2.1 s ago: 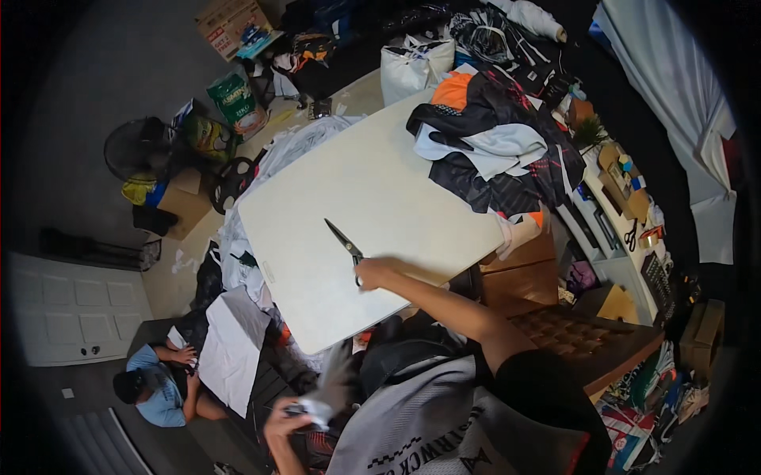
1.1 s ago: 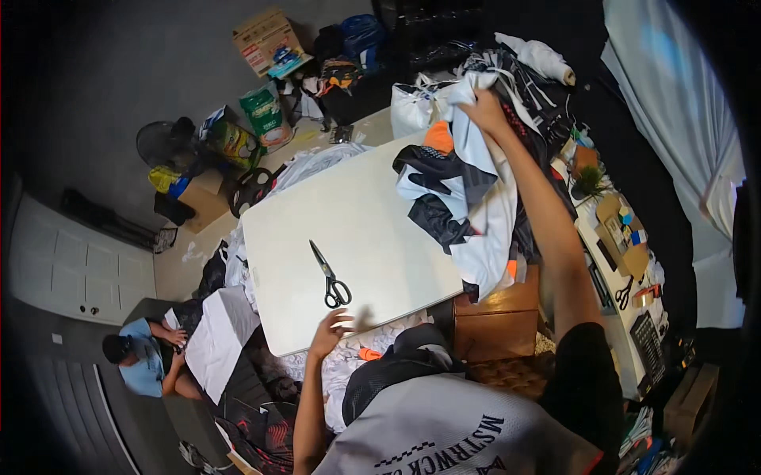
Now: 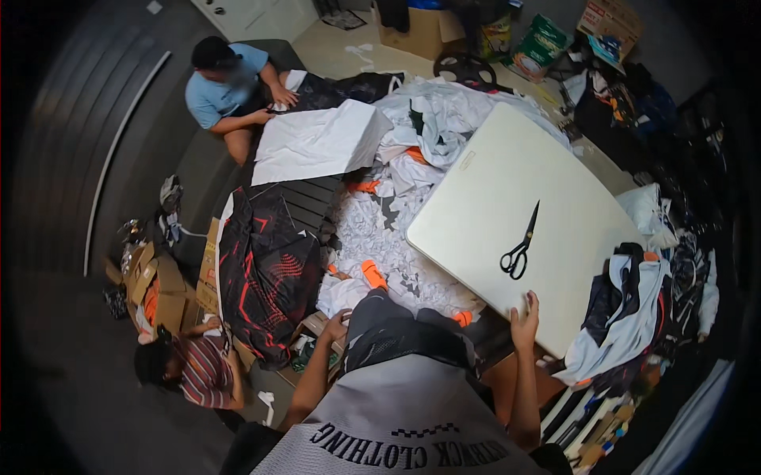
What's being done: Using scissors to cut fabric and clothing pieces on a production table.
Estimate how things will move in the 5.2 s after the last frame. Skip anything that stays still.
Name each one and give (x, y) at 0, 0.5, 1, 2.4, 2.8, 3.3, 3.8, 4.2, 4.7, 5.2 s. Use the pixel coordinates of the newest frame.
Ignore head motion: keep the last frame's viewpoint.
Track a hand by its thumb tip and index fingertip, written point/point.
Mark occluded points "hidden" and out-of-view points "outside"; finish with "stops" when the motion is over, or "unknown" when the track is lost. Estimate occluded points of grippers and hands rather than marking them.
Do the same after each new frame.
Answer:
green and black fabric panel with white border: (426, 128) (426, 128) (426, 128) (419, 131) (423, 92) (441, 13) (467, 1) (481, 4) (527, 57) (480, 64)
left hand: (350, 329)/(353, 310) (310, 264)/(316, 244) (337, 178)/(347, 161) (415, 130)/(420, 131) (417, 78)/(421, 77) outside outside outside outside outside
right hand: (515, 311)/(529, 293) (425, 272)/(425, 261) (418, 175)/(417, 171) (418, 153)/(426, 160) (432, 100)/(439, 108) (470, 3)/(470, 3) (496, 11)/(495, 23) (561, 16)/(554, 32) (598, 83)/(626, 96) (579, 167)/(566, 181)

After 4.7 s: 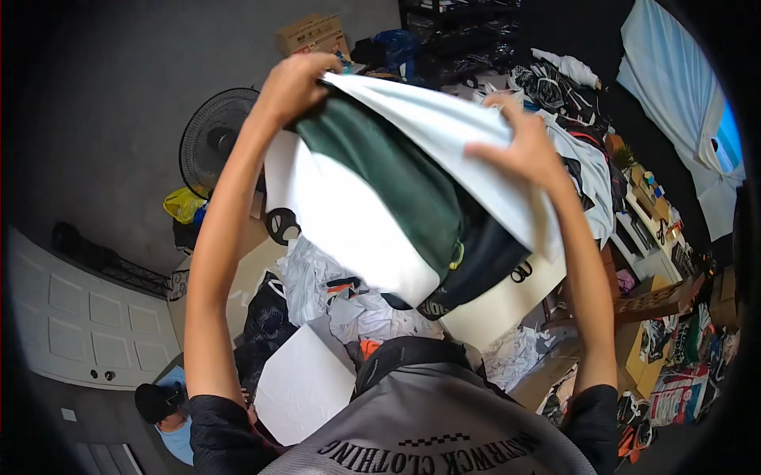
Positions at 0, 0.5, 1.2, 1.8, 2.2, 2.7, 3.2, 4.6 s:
green and black fabric panel with white border: (410, 190) (367, 228) (361, 227) (507, 224) (496, 240) (479, 265) (519, 253) (463, 173)
left hand: (330, 86)/(340, 69) (215, 131)/(218, 122) (302, 95)/(305, 91) (505, 136)/(507, 116) (464, 263)/(455, 241) (480, 348)/(453, 339) (478, 309)/(470, 296) (379, 361)/(351, 348)
right hand: (479, 149)/(490, 124) (509, 200)/(512, 217) (414, 262)/(425, 288) (573, 283)/(570, 285) (550, 270)/(563, 259) (550, 269)/(552, 268) (593, 194)/(586, 201) unknown

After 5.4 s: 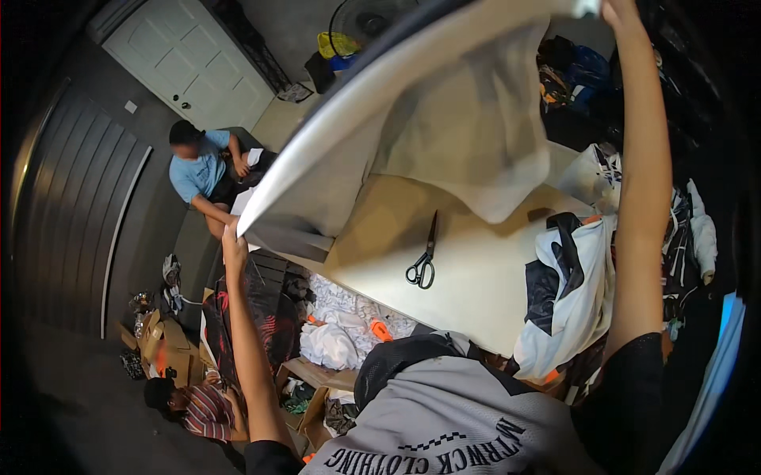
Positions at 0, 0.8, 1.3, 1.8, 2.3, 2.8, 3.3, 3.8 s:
green and black fabric panel with white border: (422, 131) (410, 245) (393, 226) (486, 202) (475, 233) (438, 229) stops
left hand: (240, 237)/(244, 220) (338, 236)/(348, 227) (387, 181)/(394, 180) (461, 82)/(454, 71) (405, 250)/(406, 231) (399, 274)/(417, 259) (408, 273)/(428, 260) (406, 271)/(427, 256)
right hand: outside (462, 299)/(465, 315) (406, 261)/(412, 287) (552, 287)/(535, 297) (479, 325)/(488, 322) (418, 292)/(423, 287) (410, 307)/(417, 303) (423, 292)/(436, 279)

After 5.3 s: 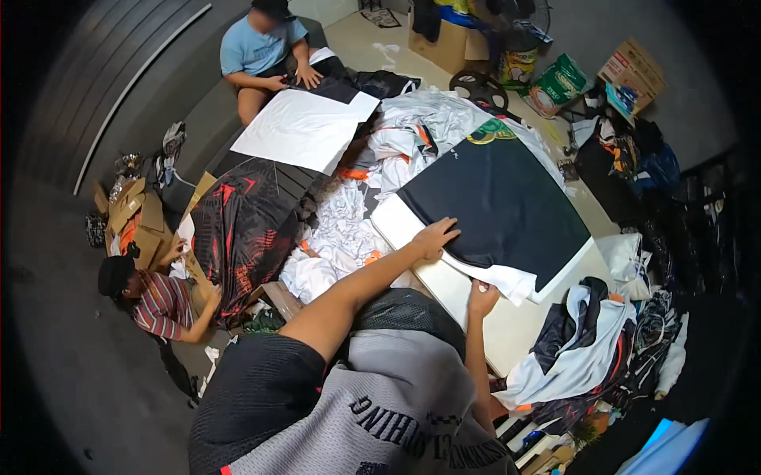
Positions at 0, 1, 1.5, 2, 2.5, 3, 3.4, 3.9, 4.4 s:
black tailor's scissors: (483, 286) (462, 311) (490, 361) (508, 299) (508, 292) stops
left hand: (443, 254)/(457, 234) (415, 239)/(419, 209) (415, 249)/(422, 235) (512, 397)/(525, 383) outside outside (490, 460)/(524, 452) (424, 311)/(439, 302) (433, 332)/(458, 321)
right hand: (483, 281)/(487, 282) (465, 316)/(468, 323) (473, 372)/(470, 364) (485, 306)/(490, 306) stops

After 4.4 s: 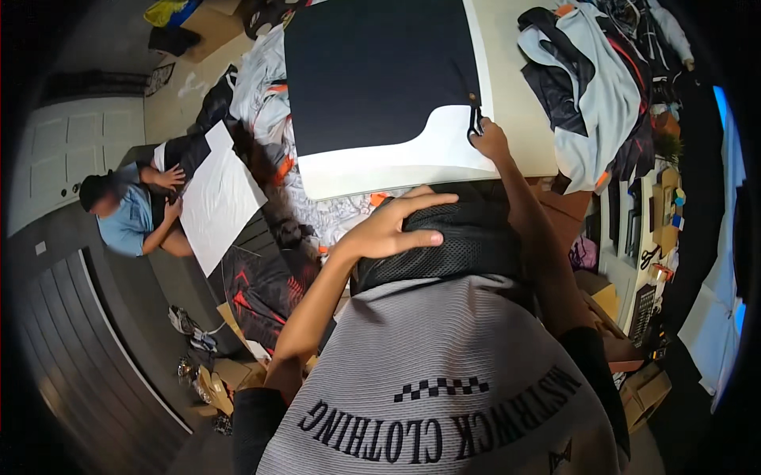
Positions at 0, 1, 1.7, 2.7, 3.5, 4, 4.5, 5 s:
left hand: (438, 244)/(452, 202) (394, 235)/(408, 202) (366, 237)/(386, 213) (369, 258)/(376, 226) (377, 249)/(384, 214) (404, 239)/(412, 206) (402, 247)/(410, 205) (384, 265)/(393, 214)
right hand: (472, 136)/(480, 129) (475, 133)/(483, 126) (485, 128)/(493, 126) (452, 158)/(457, 155) (410, 222)/(411, 210) (476, 221)/(456, 207) (453, 239)/(438, 217) (438, 239)/(422, 218)

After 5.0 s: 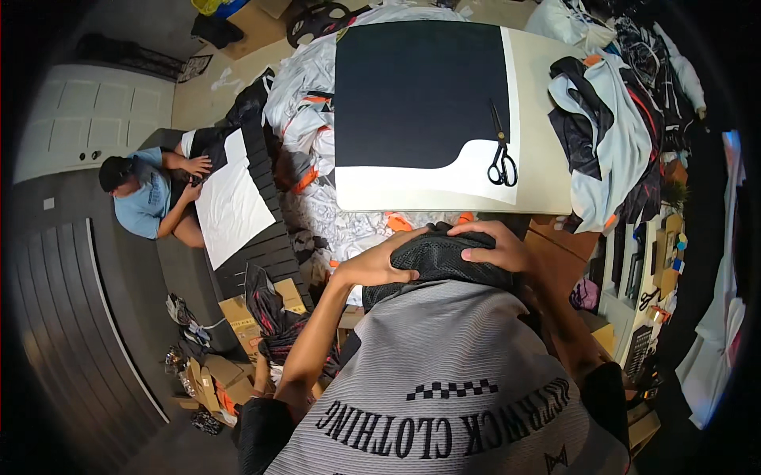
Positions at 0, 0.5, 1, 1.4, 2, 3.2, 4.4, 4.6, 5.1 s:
left hand: (413, 276)/(425, 231) (415, 284)/(428, 237) (442, 247)/(450, 222) (511, 250)/(506, 248) (463, 256)/(465, 238) (452, 256)/(455, 219) (436, 309)/(448, 269) stops
right hand: (468, 256)/(454, 237) (475, 261)/(460, 240) (481, 230)/(461, 224) (505, 236)/(491, 229) (496, 242)/(477, 227) (480, 241)/(478, 239) (471, 303)/(463, 273) (471, 306)/(462, 273) (470, 301)/(461, 267)

